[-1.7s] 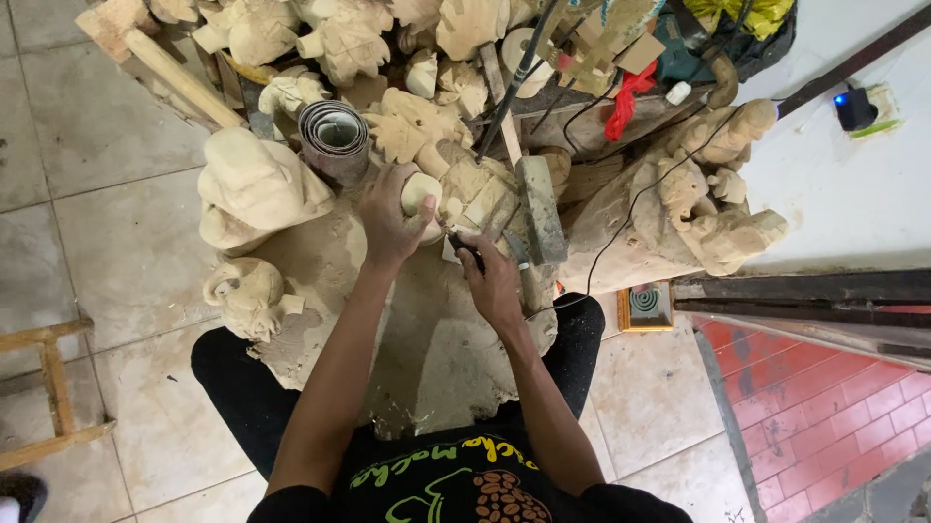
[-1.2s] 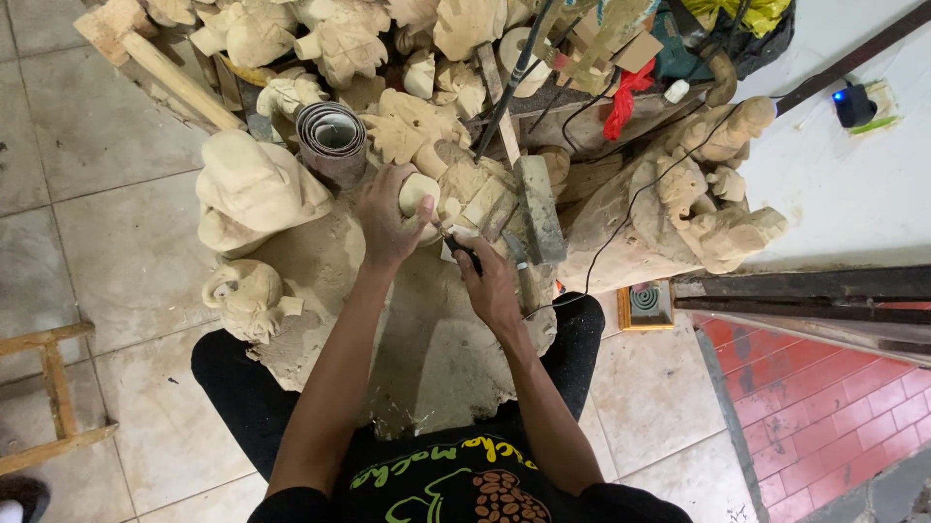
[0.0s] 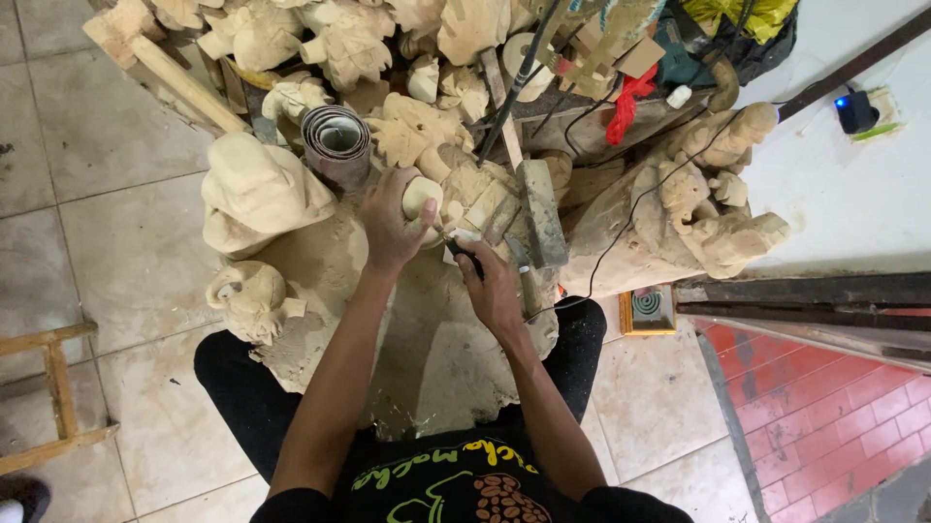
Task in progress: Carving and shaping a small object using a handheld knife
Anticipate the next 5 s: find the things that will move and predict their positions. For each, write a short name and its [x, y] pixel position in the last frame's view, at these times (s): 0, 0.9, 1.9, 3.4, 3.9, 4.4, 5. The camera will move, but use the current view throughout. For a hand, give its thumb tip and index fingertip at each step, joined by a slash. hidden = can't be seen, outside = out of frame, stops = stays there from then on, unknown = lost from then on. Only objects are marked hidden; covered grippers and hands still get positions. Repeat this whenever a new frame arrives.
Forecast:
black corded rotary carving tool: [467, 257] [468, 248] [467, 249] [469, 237] [473, 241] [477, 238] [468, 243]
left hand: [435, 203]/[421, 176] [435, 201]/[420, 175] [435, 199]/[421, 175] [414, 195]/[425, 175] stops
right hand: [463, 257]/[459, 241] [465, 248]/[460, 235] [461, 247]/[457, 238] [457, 238]/[451, 234] [456, 239]/[450, 236] [468, 238]/[462, 233] [461, 245]/[457, 233]

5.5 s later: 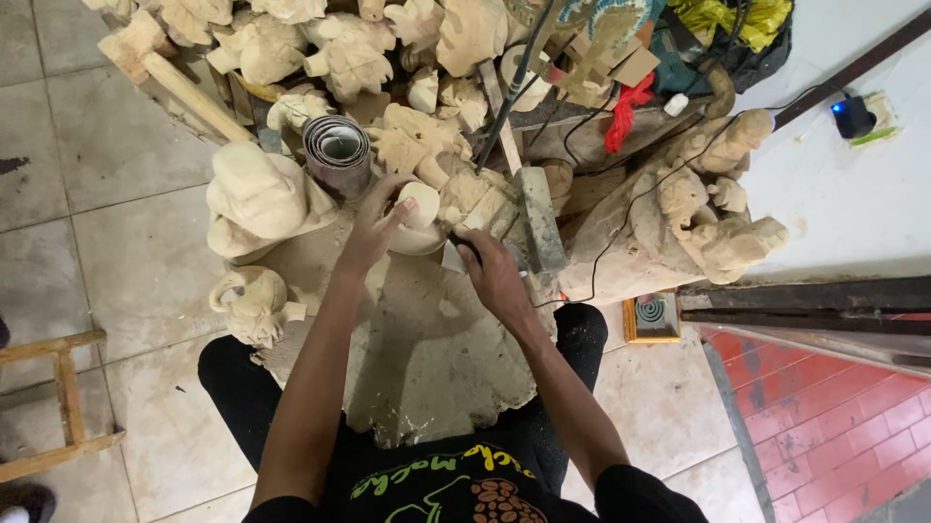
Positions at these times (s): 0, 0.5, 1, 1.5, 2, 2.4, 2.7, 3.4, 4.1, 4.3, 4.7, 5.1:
pale wooden carved figure: [419, 216] [419, 217] [420, 217] [406, 221] [393, 224] stops
black corded rotary carving tool: [467, 245] [464, 238] [475, 239] [466, 240] [451, 241] [452, 238] [449, 237] [453, 237] [454, 235] [454, 235] [450, 238] [457, 232]
left hand: [410, 197]/[416, 181] [409, 196]/[415, 182] [432, 216]/[421, 187] [423, 238]/[411, 202] [409, 239]/[391, 212] stops
right hand: [461, 240]/[455, 232] [459, 236]/[454, 227] [470, 238]/[465, 225] [463, 247]/[461, 222] [446, 241]/[440, 224] [447, 237]/[442, 222] [445, 236]/[439, 221] [450, 237]/[442, 221] [451, 236]/[443, 222] [452, 236]/[444, 222] [448, 239]/[440, 224] [453, 236]/[448, 220]

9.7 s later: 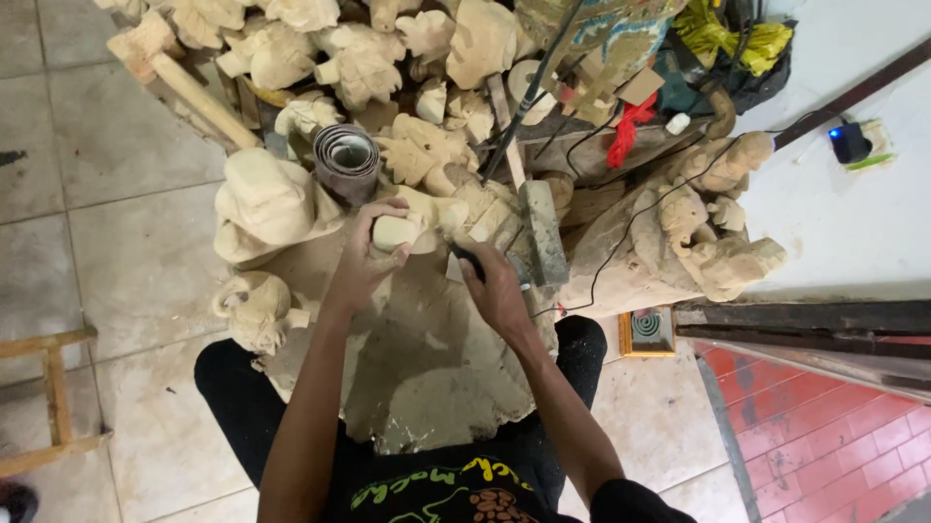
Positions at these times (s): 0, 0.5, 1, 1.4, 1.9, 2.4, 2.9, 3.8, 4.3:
pale wooden carved figure: [402, 228] [411, 219] [419, 226] stops
black corded rotary carving tool: [467, 259] [478, 263] [486, 246] [485, 241] [485, 230] stops
left hand: [412, 242]/[402, 217] [418, 229]/[405, 189] [432, 208]/[416, 185] [443, 194]/[430, 180] [435, 195]/[435, 189] stops
right hand: [463, 259]/[458, 243] [472, 266]/[471, 244] [484, 250]/[477, 231] [470, 237]/[464, 225] [472, 227]/[465, 217] [470, 224]/[462, 210] [469, 228]/[464, 214] stops

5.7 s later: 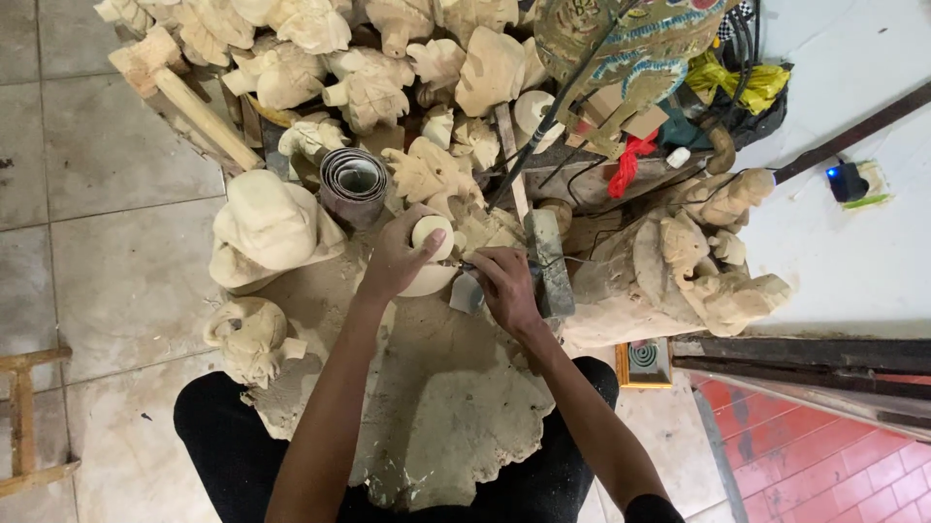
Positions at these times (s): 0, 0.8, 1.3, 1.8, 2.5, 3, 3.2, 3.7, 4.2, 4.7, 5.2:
pale wooden carved figure: [429, 254] [429, 256] [430, 256] [435, 260] [433, 268] [432, 268] [431, 270] [442, 273] [454, 247] [464, 252] [456, 248]
black corded rotary carving tool: [483, 267] [486, 265] [487, 268] [484, 282] [507, 288] [515, 294] [516, 299] [524, 289] [514, 269] [496, 265] [489, 271]
left hand: [446, 231]/[446, 223] [444, 233]/[444, 225] [442, 230]/[444, 224] [447, 243]/[445, 232] [436, 243]/[446, 231] [429, 288]/[446, 239] [440, 281]/[449, 234] [464, 262]/[441, 240] [465, 230]/[440, 211] [476, 237]/[468, 231] [464, 222]/[452, 214]
right hand: [471, 267]/[468, 255] [482, 266]/[475, 254] [477, 267]/[475, 255] [476, 285]/[476, 270] [501, 288]/[501, 274] [508, 293]/[506, 278] [502, 301]/[500, 285] [519, 288]/[513, 278] [509, 269]/[510, 251] [487, 262]/[486, 252] [487, 274]/[484, 262]

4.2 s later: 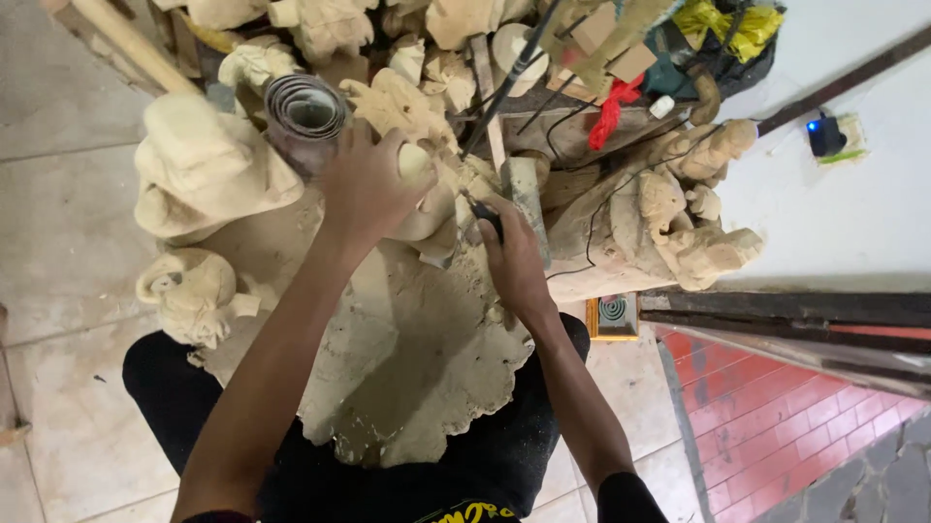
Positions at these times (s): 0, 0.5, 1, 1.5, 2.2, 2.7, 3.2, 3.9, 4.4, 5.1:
pale wooden carved figure: [420, 192] [432, 197] [423, 192] [406, 186] [403, 188] [402, 186] [412, 190] stops
black corded rotary carving tool: [487, 216] [467, 212] [460, 220] [462, 209] [458, 216] [469, 206] [479, 196] stops
left hand: [432, 171]/[404, 149] [445, 181]/[436, 173] [431, 162]/[418, 154] [404, 155]/[399, 146] [398, 150]/[395, 143] [392, 145]/[395, 141] [409, 150]/[408, 146] stops
right hand: [482, 217]/[482, 197] [458, 209]/[456, 199] [458, 222]/[455, 210] [455, 205]/[456, 197] [448, 212]/[446, 201] [453, 205]/[452, 203] [454, 189]/[454, 187] [463, 192]/[462, 191] [460, 203]/[462, 202] [461, 203]/[461, 202]

